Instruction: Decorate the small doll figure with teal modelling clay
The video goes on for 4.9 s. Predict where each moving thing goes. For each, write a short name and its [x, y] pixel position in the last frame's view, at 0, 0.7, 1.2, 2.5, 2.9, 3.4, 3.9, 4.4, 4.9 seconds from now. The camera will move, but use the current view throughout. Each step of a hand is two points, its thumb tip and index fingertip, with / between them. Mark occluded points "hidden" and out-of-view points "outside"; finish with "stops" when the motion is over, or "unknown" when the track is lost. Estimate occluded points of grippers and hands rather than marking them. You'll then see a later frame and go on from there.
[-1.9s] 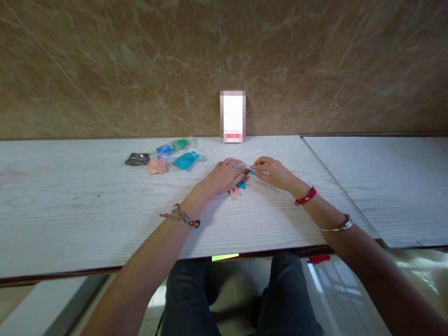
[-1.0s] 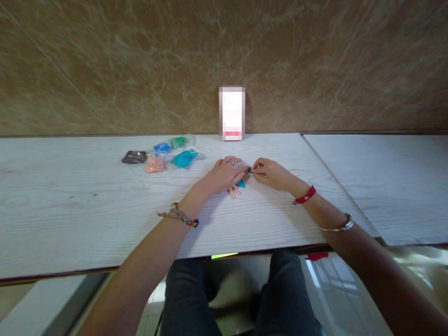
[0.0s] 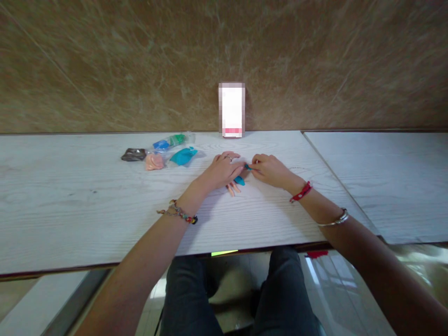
left hand: [242, 168]/[244, 167] [242, 169]/[245, 167] [233, 156]/[233, 158] [230, 157]/[229, 160] stops
right hand: [253, 171]/[249, 171] [252, 167]/[246, 165] [250, 166]/[243, 162] [245, 168]/[243, 170] [246, 164]/[243, 165] [249, 166]/[245, 168] stops

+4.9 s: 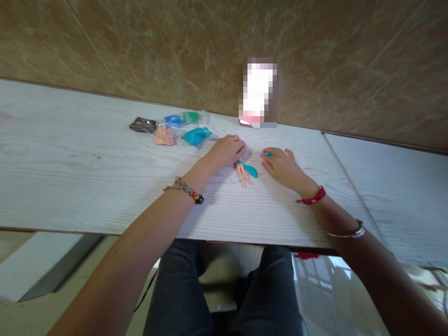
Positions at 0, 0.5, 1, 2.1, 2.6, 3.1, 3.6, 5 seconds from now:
left hand: [245, 148]/[241, 153] [244, 148]/[240, 152] [246, 148]/[242, 153] [258, 159]/[259, 156] [259, 163]/[260, 161] [260, 163]/[259, 163] [260, 164]/[261, 161] [265, 167]/[266, 163]
right hand: [263, 162]/[259, 159] [265, 162]/[258, 158] [269, 160]/[261, 149] [271, 160]/[261, 157] [274, 162]/[262, 159] [275, 164]/[264, 165] [282, 163]/[270, 165] [283, 167]/[273, 171]

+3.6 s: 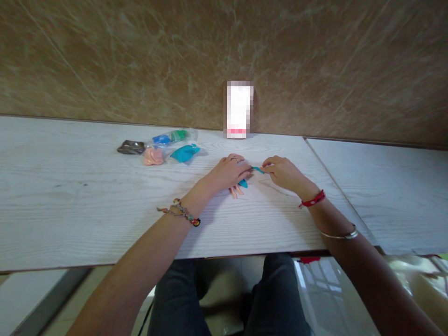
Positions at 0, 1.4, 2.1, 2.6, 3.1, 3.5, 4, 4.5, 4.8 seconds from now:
left hand: [250, 173]/[250, 170] [255, 176]/[256, 172] [256, 175]/[256, 173] [256, 175]/[256, 172] [256, 175]/[255, 172] [255, 174]/[255, 170] [253, 173]/[253, 171] [241, 163]/[242, 161] [238, 161]/[237, 163]
right hand: [270, 171]/[259, 173] [271, 174]/[263, 178] [271, 173]/[259, 176] [280, 166]/[262, 164] [272, 170]/[259, 171] [270, 173]/[259, 174] [270, 170]/[255, 170] [266, 166]/[255, 166] [258, 169]/[256, 171]

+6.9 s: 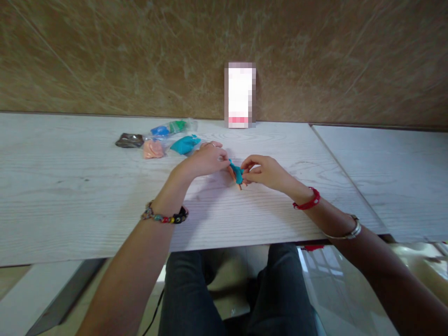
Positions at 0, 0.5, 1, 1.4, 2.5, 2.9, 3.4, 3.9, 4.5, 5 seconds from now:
small piece of teal modelling clay: [237, 171] [243, 162] [242, 166] [257, 168] [262, 170] stops
left hand: [228, 162]/[226, 166] [234, 154]/[232, 160] [232, 159]/[232, 164] [244, 161]/[243, 163] [253, 173]/[259, 166] [257, 177]/[259, 174] [254, 177]/[259, 175] [250, 174]/[256, 168] [268, 177]/[267, 172] [264, 175]/[267, 171]
right hand: [244, 178]/[242, 172] [246, 173]/[245, 171] [250, 174]/[248, 172] [261, 166]/[260, 169] [275, 170]/[263, 170] [268, 171]/[259, 170] [271, 170]/[260, 166] [273, 167]/[264, 163] [278, 175]/[270, 175] [278, 173]/[269, 171]

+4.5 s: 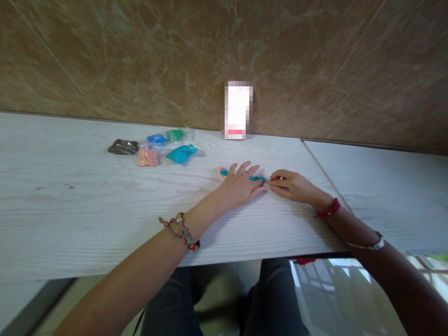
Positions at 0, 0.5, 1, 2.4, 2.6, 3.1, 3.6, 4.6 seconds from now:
small piece of teal modelling clay: [259, 178] [259, 179] [260, 179] [252, 178] [253, 179] [250, 174] [234, 181] [236, 182]
left hand: [262, 189]/[262, 184] [259, 187]/[262, 183] [259, 188]/[262, 183] [226, 161]/[226, 161] [218, 159]/[218, 159] [218, 157]/[220, 159] [222, 164]/[219, 164] [225, 175]/[223, 170]
right hand: [272, 187]/[264, 187] [272, 185]/[263, 183] [274, 184]/[264, 177] [254, 178]/[252, 178] [256, 179]/[254, 178] [250, 176]/[248, 177] [232, 182]/[235, 179] [235, 182]/[236, 180]

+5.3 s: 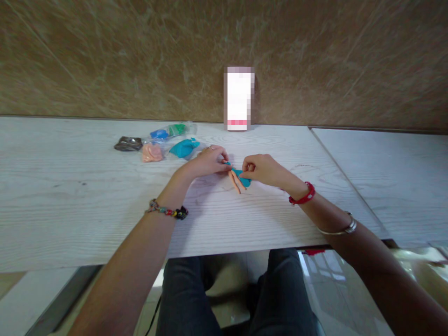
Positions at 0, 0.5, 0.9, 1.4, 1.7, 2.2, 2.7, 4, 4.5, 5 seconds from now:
left hand: [229, 168]/[226, 163] [229, 168]/[226, 163] [230, 168]/[226, 163] [230, 168]/[227, 163] [231, 167]/[227, 162] [228, 164]/[226, 159] [229, 168]/[227, 160] [215, 153]/[218, 151] [192, 158]/[184, 140] [188, 155]/[180, 141]
right hand: [243, 175]/[245, 176] [248, 177]/[246, 182] [249, 167]/[244, 169] [244, 174]/[237, 178] [245, 175]/[236, 178] [241, 174]/[232, 173] [247, 177]/[238, 181] [272, 152]/[262, 153] [233, 149]/[225, 150] [190, 141]/[187, 138]

